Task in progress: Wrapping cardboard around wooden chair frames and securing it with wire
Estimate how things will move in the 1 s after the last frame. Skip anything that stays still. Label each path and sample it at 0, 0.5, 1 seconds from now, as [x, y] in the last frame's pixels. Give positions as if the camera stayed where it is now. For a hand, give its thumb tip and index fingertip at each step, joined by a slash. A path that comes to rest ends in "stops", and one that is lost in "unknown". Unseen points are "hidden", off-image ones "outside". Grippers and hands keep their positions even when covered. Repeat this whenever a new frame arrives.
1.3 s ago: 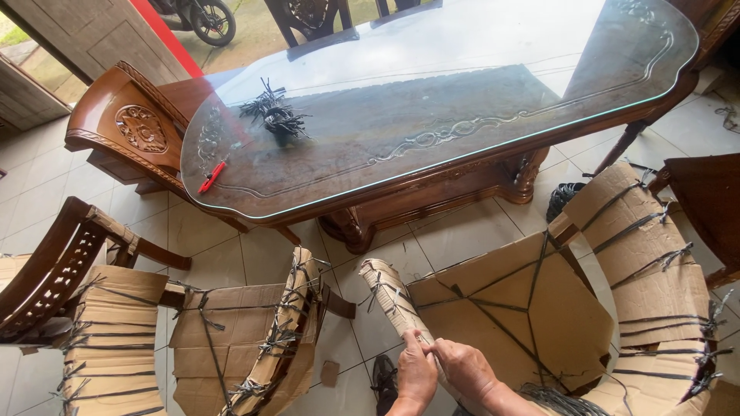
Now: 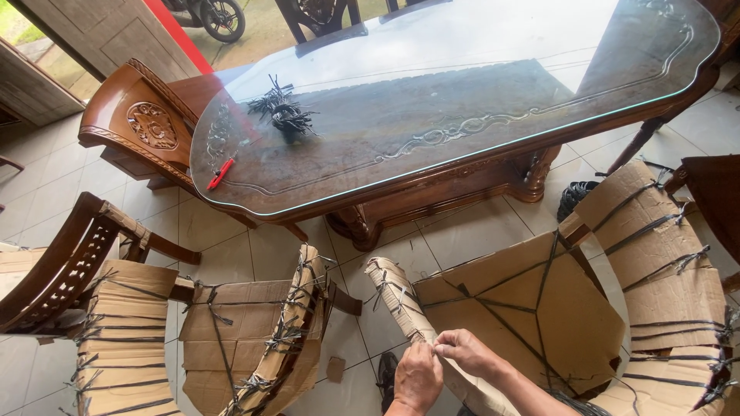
right hand: [436, 351]/[434, 355] [440, 349]/[439, 355] [443, 342]/[449, 351]

